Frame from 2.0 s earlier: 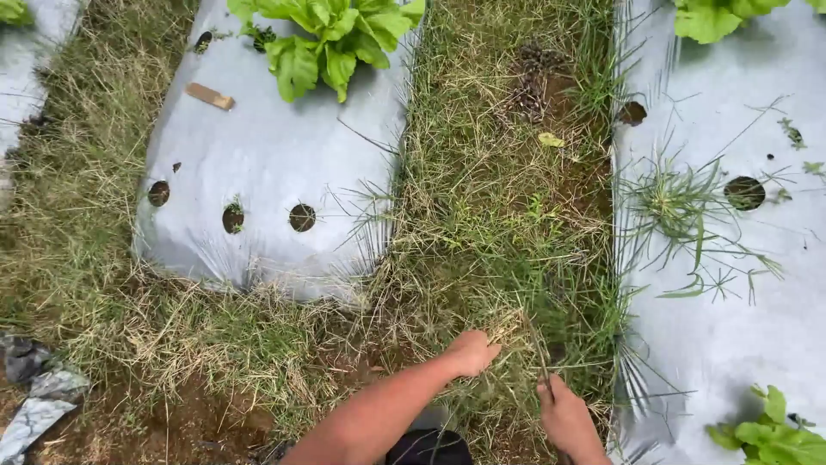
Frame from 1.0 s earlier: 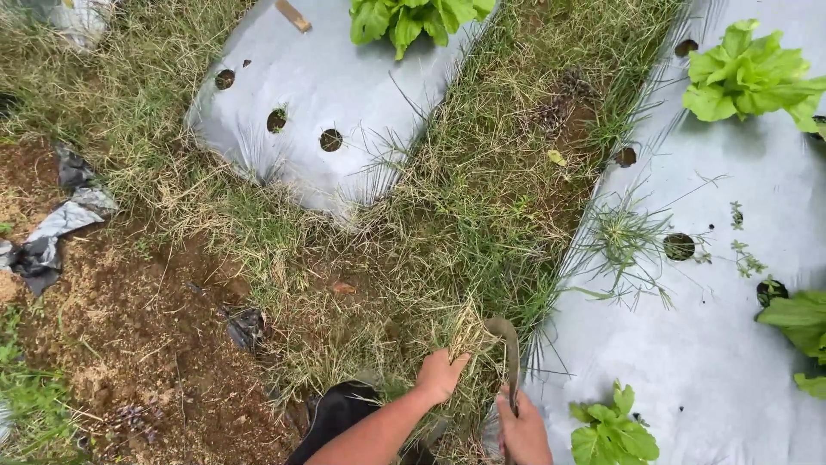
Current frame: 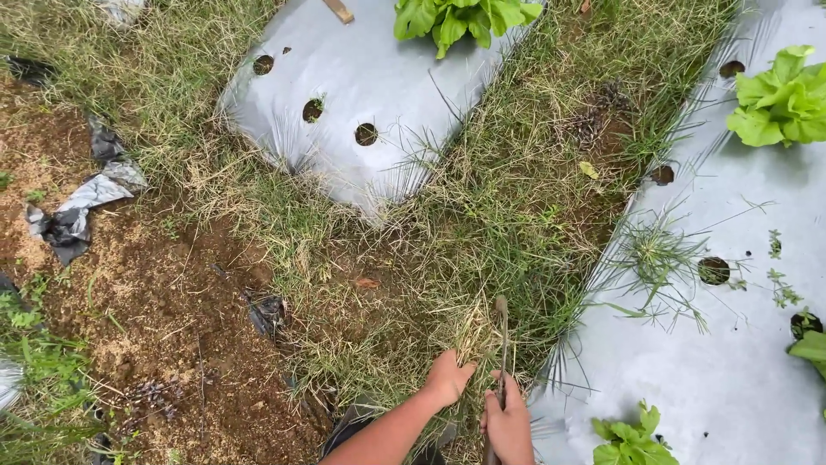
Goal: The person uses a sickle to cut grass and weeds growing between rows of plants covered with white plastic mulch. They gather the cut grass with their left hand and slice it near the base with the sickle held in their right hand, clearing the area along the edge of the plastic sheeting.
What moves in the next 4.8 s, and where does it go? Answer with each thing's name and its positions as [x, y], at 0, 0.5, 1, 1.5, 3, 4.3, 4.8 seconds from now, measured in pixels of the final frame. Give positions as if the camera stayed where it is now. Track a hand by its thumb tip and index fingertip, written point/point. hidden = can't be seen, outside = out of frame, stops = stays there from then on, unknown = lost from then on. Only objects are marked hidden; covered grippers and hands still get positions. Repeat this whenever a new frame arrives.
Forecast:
curved sickle with wooden handle: [502, 372] [457, 357] [430, 363] [431, 373] [495, 403] [496, 423] [504, 427]
bundle of cut grass with dry stems: [467, 349] [413, 321] [395, 319] [390, 318] [469, 403] [464, 425] [466, 430]
left hand: [475, 364]/[457, 350] [424, 333]/[403, 328] [399, 317]/[381, 317] [389, 318]/[379, 310] [463, 375]/[468, 373] [450, 384]/[461, 381] [464, 391]/[474, 393]
right hand: [490, 393]/[487, 373] [446, 377]/[447, 362] [412, 367]/[416, 362] [419, 387]/[415, 383] [497, 419]/[497, 424] [501, 413]/[510, 436] [508, 419]/[523, 438]

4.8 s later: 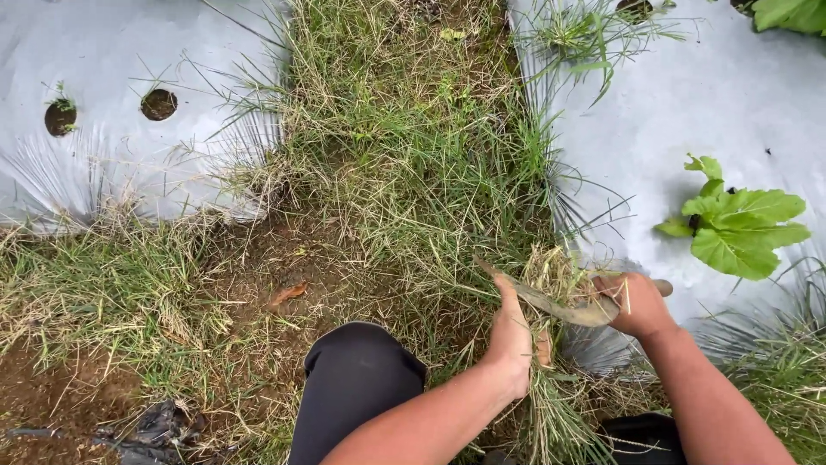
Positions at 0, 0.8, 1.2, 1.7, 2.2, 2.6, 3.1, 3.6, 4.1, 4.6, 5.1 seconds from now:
curved sickle with wooden handle: [581, 314] [584, 314] [580, 306] [572, 304] [571, 285] [571, 254] [544, 275] [562, 259] [575, 259] [561, 248] [536, 265]
bundle of cut grass with dry stems: [546, 338] [555, 347] [547, 339] [542, 334] [530, 325] [493, 287] [476, 287] [480, 304] [464, 290] [429, 273] [430, 274]
left hand: [499, 278]/[514, 286] [513, 286]/[520, 297] [506, 279]/[518, 285] [500, 275]/[508, 283] [495, 268]/[508, 281] [466, 262]/[477, 255] [426, 266]/[441, 266] [432, 272]/[463, 283] [422, 260]/[448, 271] [424, 223]/[426, 264] [427, 225]/[441, 255]
right hand: [577, 299]/[616, 305] [607, 297]/[596, 299] [574, 304]/[588, 304] [587, 302]/[575, 302] [576, 286]/[584, 296] [571, 260]/[594, 275] [538, 268]/[561, 287] [556, 250]/[588, 268] [563, 259]/[594, 273] [562, 245]/[583, 267] [539, 258]/[547, 267]

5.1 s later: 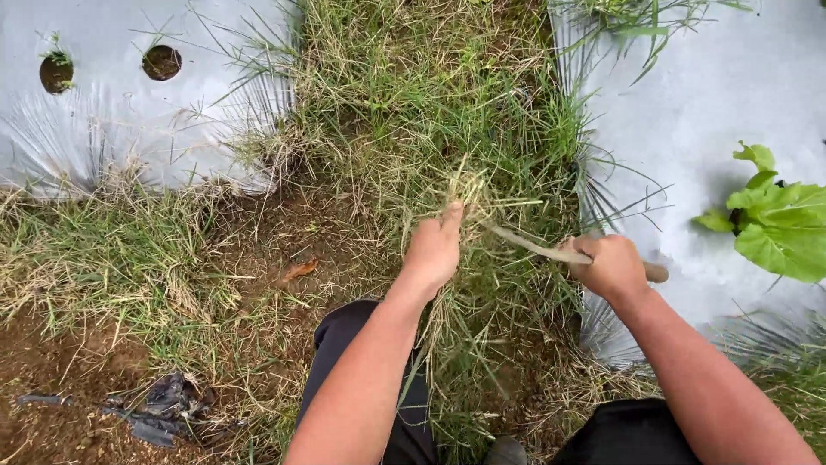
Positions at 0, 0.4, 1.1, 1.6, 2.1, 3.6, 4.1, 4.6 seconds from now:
curved sickle with wooden handle: [561, 256] [594, 265] [567, 272] [577, 264] [655, 216] [487, 253] [515, 282] [515, 273]
bundle of cut grass with dry stems: [454, 265] [462, 276] [476, 324] [468, 298] [455, 242] [451, 229] [478, 247] [476, 244]
left hand: [453, 212]/[466, 244] [473, 201]/[467, 239] [484, 277]/[467, 305] [466, 255]/[460, 287] [476, 190]/[428, 207] [464, 202]/[452, 210] [493, 219]/[473, 217] [490, 198]/[478, 214]
right hand: [566, 248]/[573, 259] [602, 236]/[620, 258] [578, 263]/[589, 271] [590, 263]/[596, 272] [637, 245]/[662, 284] [617, 458]/[587, 400] unknown

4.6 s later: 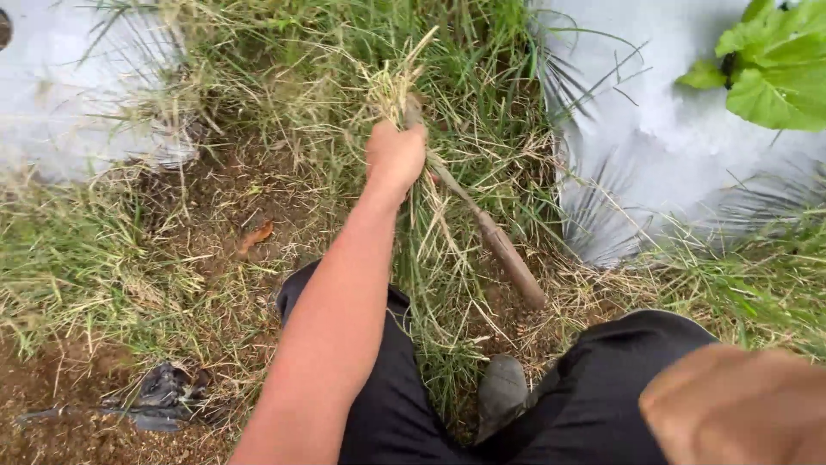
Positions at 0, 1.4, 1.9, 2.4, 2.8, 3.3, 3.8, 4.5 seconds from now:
curved sickle with wooden handle: [465, 198] [676, 158] [689, 199] [664, 205] [619, 211] [578, 217] stops
bundle of cut grass with dry stems: [410, 174] [456, 279] stops
tuft of long green grass: hidden [482, 177] [482, 177] [477, 151] [454, 163] [456, 170] [460, 178] [457, 181]
left hand: [415, 112]/[410, 135] [462, 301]/[468, 272] [575, 207]/[570, 190] [532, 186]/[548, 139] [503, 189]/[501, 139] [505, 186]/[490, 144] [499, 187]/[494, 176] [491, 184]/[490, 181]
right hand: [817, 431]/[810, 449] [652, 199]/[652, 203] [654, 231]/[646, 247] [631, 241]/[619, 246] [604, 243]/[593, 253] [570, 242]/[566, 245] [575, 241]/[571, 253] [571, 237]/[570, 241]

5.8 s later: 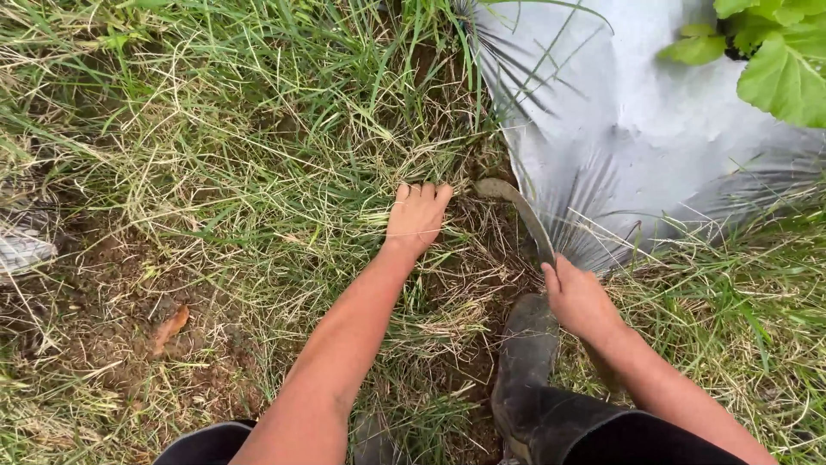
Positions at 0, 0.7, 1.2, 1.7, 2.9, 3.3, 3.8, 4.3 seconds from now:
curved sickle with wooden handle: [542, 243] [587, 221] [597, 227] [568, 227] [547, 192] [562, 177] [553, 182] [532, 212]
tuft of long green grass: [407, 194] [413, 211] [400, 179] [397, 173] [395, 181] [400, 182] stops
left hand: [435, 201]/[438, 196] [474, 219]/[487, 204] [444, 185]/[480, 169] [452, 187]/[444, 143] [430, 190]/[418, 180] [425, 183]/[419, 182] [420, 188]/[413, 175] [414, 194]/[409, 181]
right hand: [544, 267]/[544, 274] [568, 259]/[563, 281] [579, 268]/[574, 292] [559, 262]/[554, 280] [539, 227]/[533, 244] [545, 216]/[545, 231] [543, 214]/[546, 233] [532, 226]/[538, 245]

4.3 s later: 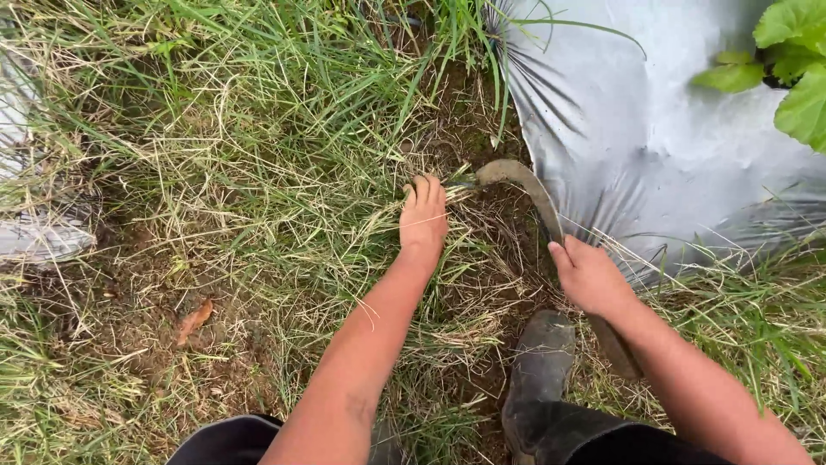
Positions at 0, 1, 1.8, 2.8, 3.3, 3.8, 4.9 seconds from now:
curved sickle with wooden handle: [552, 230] [543, 221] [538, 229] [526, 230] [585, 196] [528, 219] [541, 217]
tuft of long green grass: [419, 196] [412, 212] [414, 210] [411, 213] [410, 214] [410, 212] [421, 223]
left hand: [434, 204]/[430, 191] [425, 218]/[427, 208] [423, 213]/[423, 212] [435, 214]/[423, 216] [436, 217]/[422, 217] [434, 217]/[423, 220] [430, 226]/[418, 229]
right hand: [552, 244]/[557, 263] [540, 246]/[543, 269] [543, 250]/[541, 289] [534, 236]/[531, 277] [557, 228]/[547, 266] [534, 243]/[532, 278] [541, 247]/[537, 268]

